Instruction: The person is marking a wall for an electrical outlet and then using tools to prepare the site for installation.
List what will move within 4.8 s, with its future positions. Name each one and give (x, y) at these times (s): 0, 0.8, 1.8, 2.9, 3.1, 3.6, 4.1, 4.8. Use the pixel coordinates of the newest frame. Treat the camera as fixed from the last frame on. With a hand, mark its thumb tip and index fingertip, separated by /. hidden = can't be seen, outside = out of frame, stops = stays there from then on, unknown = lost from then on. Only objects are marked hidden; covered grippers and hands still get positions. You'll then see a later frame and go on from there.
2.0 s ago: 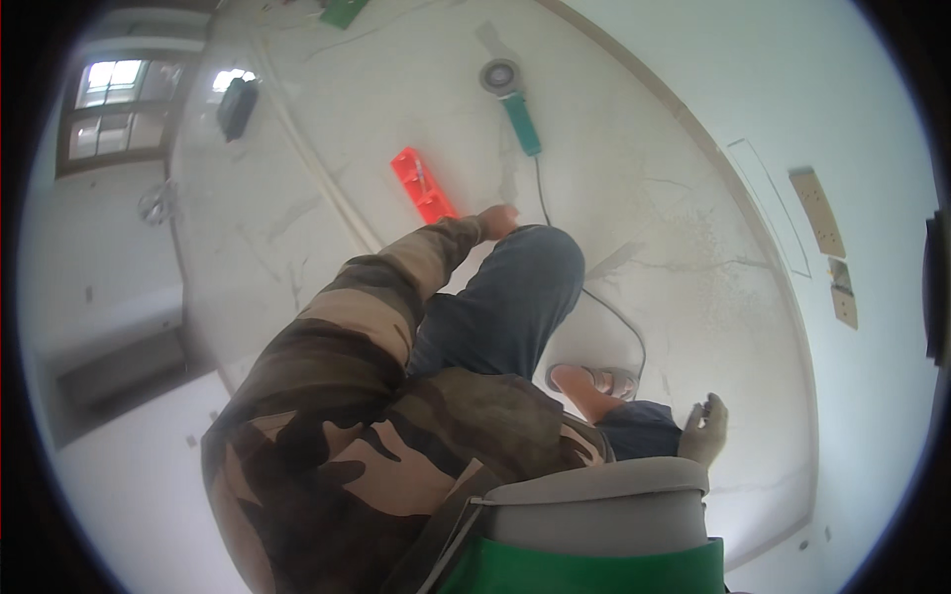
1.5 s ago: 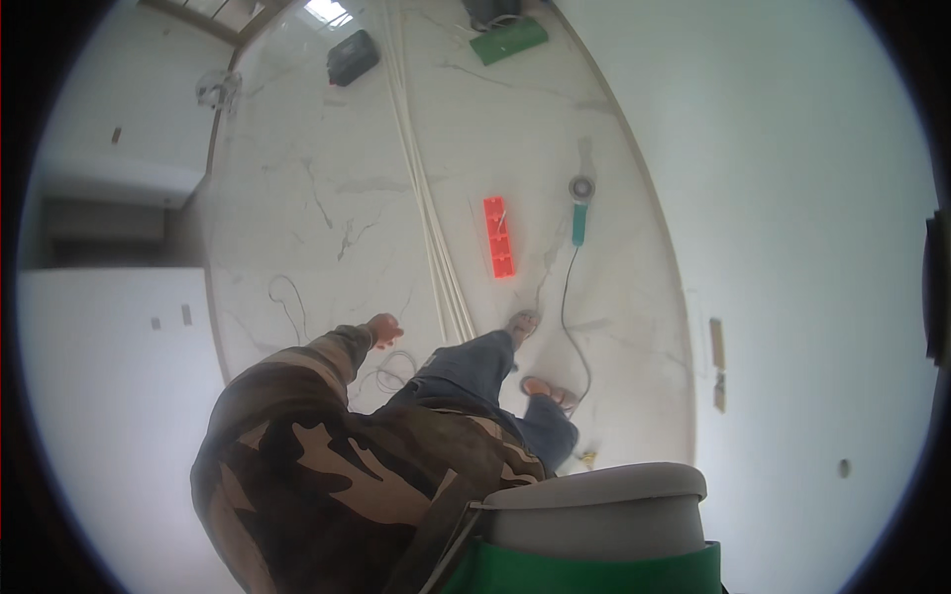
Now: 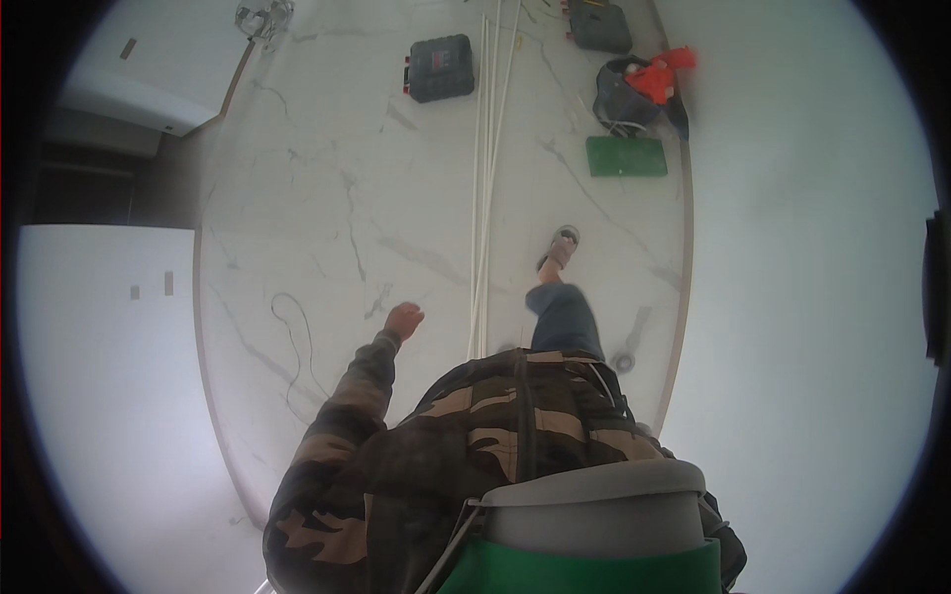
small dark gray tool case: (597, 22) (597, 22) (597, 22) (597, 22) (585, 22) (585, 20) (587, 8) (583, 5)
left hand: (421, 318)/(418, 316) (422, 199)/(421, 198) outside (594, 4)/(598, 11) outside outside outside outside/(570, 1)
right hand: (627, 419)/(625, 418) (656, 199)/(653, 212) (629, 34)/(628, 38) (592, 8)/(599, 12) (594, 21)/(599, 26) (590, 26)/(591, 31) outside outside

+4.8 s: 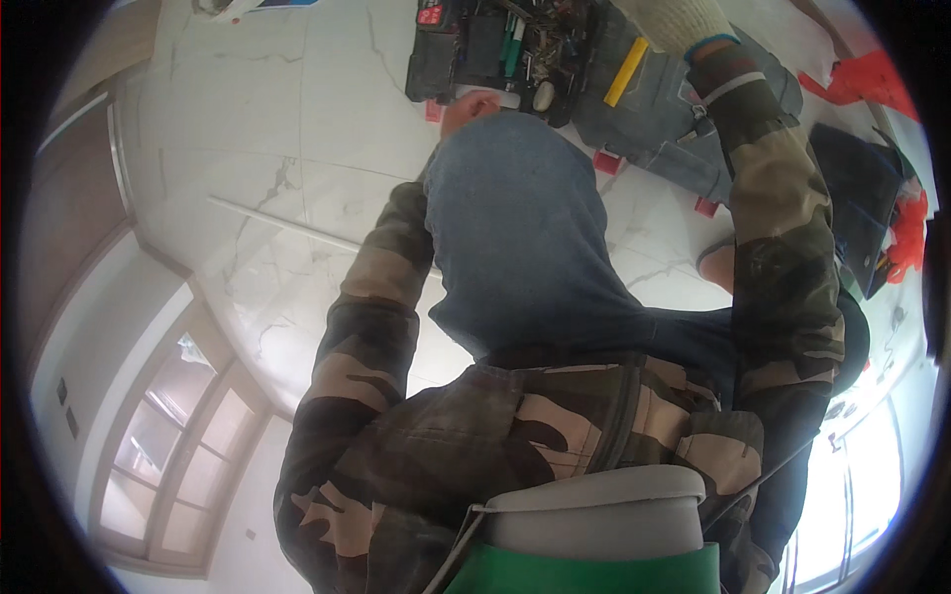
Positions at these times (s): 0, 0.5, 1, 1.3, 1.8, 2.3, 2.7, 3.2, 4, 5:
small dark gray tool case: (498, 52) (510, 47) (516, 39) (518, 34) (512, 35) (493, 39) (492, 36) (489, 28) (501, 33) (501, 33)
left hand: (490, 100)/(491, 94) (568, 78)/(564, 77) (569, 86)/(572, 86) (563, 86)/(561, 79) (558, 80)/(553, 75) (555, 67)/(560, 70) (552, 56)/(551, 56) (541, 87)/(538, 68) (470, 143)/(468, 137) (482, 31)/(476, 22)
right hand: outside outside outside outside (589, 8)/outside (589, 15)/outside (590, 21)/outside (587, 51)/(595, 1) (668, 112)/(672, 93) (816, 183)/(821, 165)

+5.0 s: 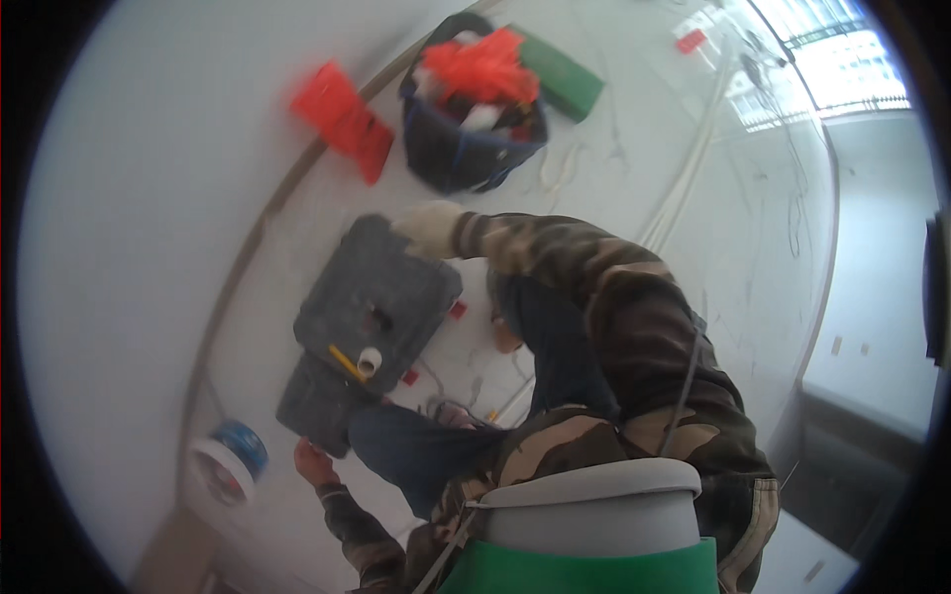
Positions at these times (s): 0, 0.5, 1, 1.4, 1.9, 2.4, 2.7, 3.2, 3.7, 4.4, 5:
left hand: (310, 434)/(306, 432) (519, 238)/(493, 241) unknown
right hand: (414, 248)/(405, 233) (789, 389)/(784, 388) (770, 376)/(759, 365) unknown

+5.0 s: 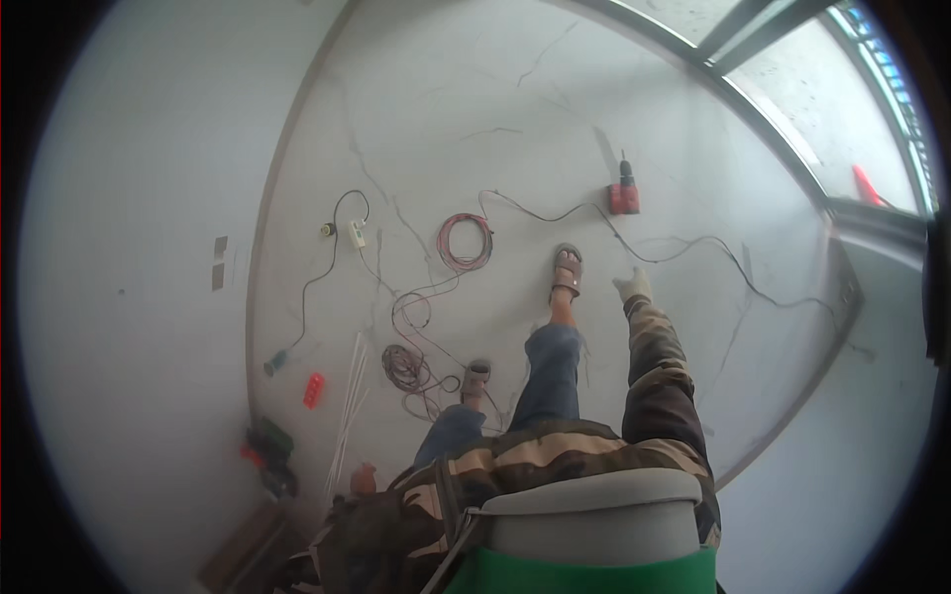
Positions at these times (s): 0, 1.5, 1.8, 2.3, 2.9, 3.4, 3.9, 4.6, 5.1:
red and black cordless drill: (624, 190) (394, 336) (345, 374) (305, 393) (255, 366) (262, 335) (272, 316) (244, 314) (244, 314)
small thin screwdriver: hidden hidden hidden hidden (243, 305) (238, 237) (233, 221) stops
left hand: (372, 466)/(371, 467) (321, 368)/(333, 351) (282, 415)/(275, 396) (259, 404)/(250, 390) (231, 377)/(234, 372) (246, 336)/(248, 336) (258, 313)/(262, 313) (236, 302)/(230, 304) (234, 243)/(239, 238)
right hand: (614, 281)/(636, 267) (359, 387)/(347, 354) (291, 395)/(295, 395) (274, 398)/(276, 402) (237, 302)/(243, 304) (236, 237)/(242, 238) (231, 220)/(234, 216) stops

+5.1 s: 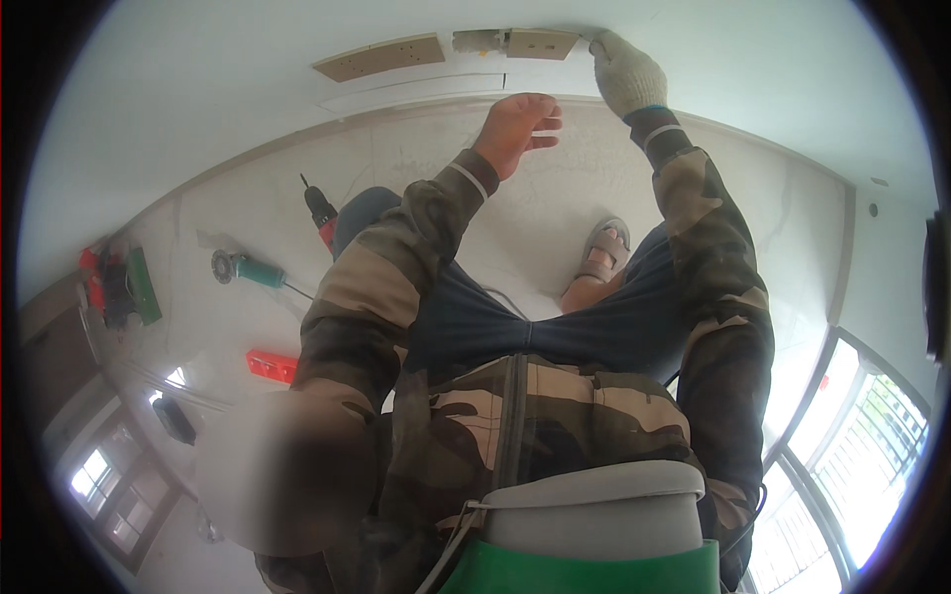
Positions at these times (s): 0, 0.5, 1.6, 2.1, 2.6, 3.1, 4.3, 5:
small thin screwdriver: (585, 40) (577, 39) (567, 46) (568, 45) (568, 46) (532, 83) (461, 43) hidden
left hand: (552, 104)/(558, 104) (620, 55)/(633, 62) (613, 41)/(627, 46) (613, 44)/(619, 40) (606, 40)/(614, 40) (540, 66)/(568, 67) (477, 27)/(495, 26) (447, 60)/(470, 59)
right hand: (599, 45)/(599, 43) (584, 61)/(588, 48) (587, 63)/(592, 56) (591, 65)/(599, 65) (592, 68)/(597, 65) (556, 106)/(565, 102) (482, 59)/(487, 54) (464, 89)/(464, 80)

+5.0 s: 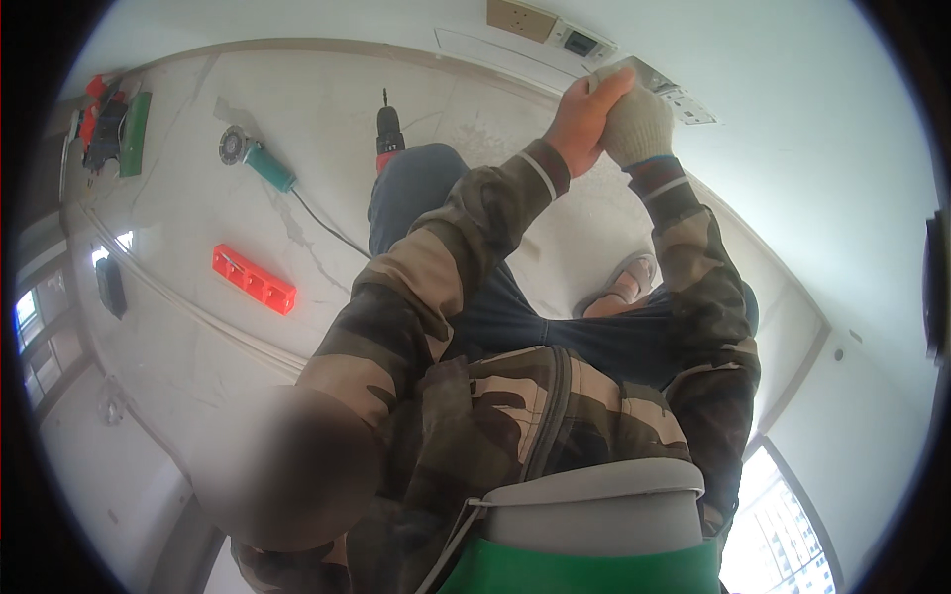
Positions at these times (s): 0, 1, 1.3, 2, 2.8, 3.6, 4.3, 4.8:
red and black cordless drill: (389, 144) (389, 144) (389, 144) (389, 144) (389, 144) (534, 132) (566, 147) (562, 148)
left hand: (621, 77)/(629, 85) (596, 24)/(615, 33) (594, 20)/(613, 26) (567, 81)/(581, 75) (287, 176)/(294, 162) (533, 90)/(523, 112) (588, 65)/(601, 77) (588, 66)/(602, 69)
right hand: (600, 103)/(603, 94) (583, 49)/(592, 49) (581, 48)/(591, 49) (544, 107)/(550, 100) (438, 209)/(442, 163) (538, 165)/(565, 139) (572, 167)/(584, 140) (566, 168)/(579, 141)

